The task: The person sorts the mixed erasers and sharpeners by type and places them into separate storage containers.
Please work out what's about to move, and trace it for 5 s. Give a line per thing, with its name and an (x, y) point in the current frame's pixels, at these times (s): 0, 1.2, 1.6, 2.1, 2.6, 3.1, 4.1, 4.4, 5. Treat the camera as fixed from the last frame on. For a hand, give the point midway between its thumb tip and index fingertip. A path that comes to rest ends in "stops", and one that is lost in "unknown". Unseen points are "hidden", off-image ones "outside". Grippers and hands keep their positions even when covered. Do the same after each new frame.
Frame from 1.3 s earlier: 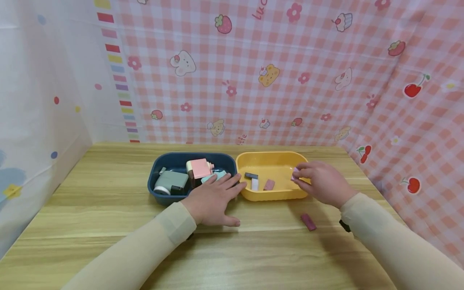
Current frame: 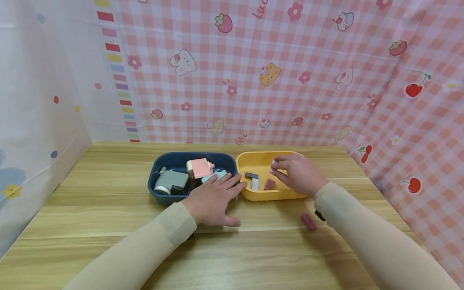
light pink-purple eraser: (274, 166) (268, 167) (267, 169) (262, 177) stops
right hand: (268, 172) (263, 173) (263, 173) (267, 172) (271, 174) (277, 178) (299, 211) (300, 224) (298, 222)

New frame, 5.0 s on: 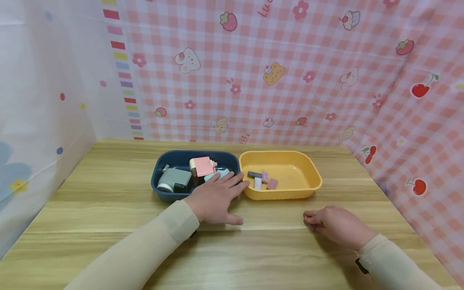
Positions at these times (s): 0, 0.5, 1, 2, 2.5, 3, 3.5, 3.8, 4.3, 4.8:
dark magenta eraser: (312, 225) (312, 225) (312, 226) (311, 224) (310, 223) (309, 216) (310, 204) (308, 197) (305, 188) (299, 180)
right hand: (300, 221) (301, 222) (304, 226) (304, 226) (301, 224) (301, 219) (302, 208) (301, 203) (298, 194) (291, 187)

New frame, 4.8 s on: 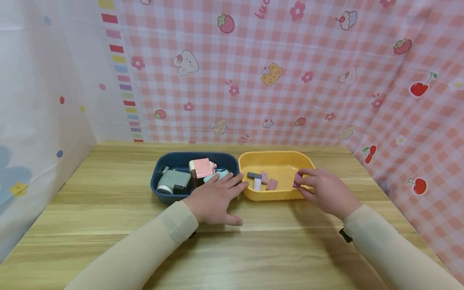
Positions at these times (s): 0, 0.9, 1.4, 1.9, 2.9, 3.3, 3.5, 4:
dark magenta eraser: (298, 180) (286, 172) (279, 171) (276, 171) (273, 173) (272, 173) (272, 174) (273, 183)
right hand: (291, 187) (279, 179) (275, 177) (271, 177) (269, 177) (268, 178) (268, 179) (268, 174)

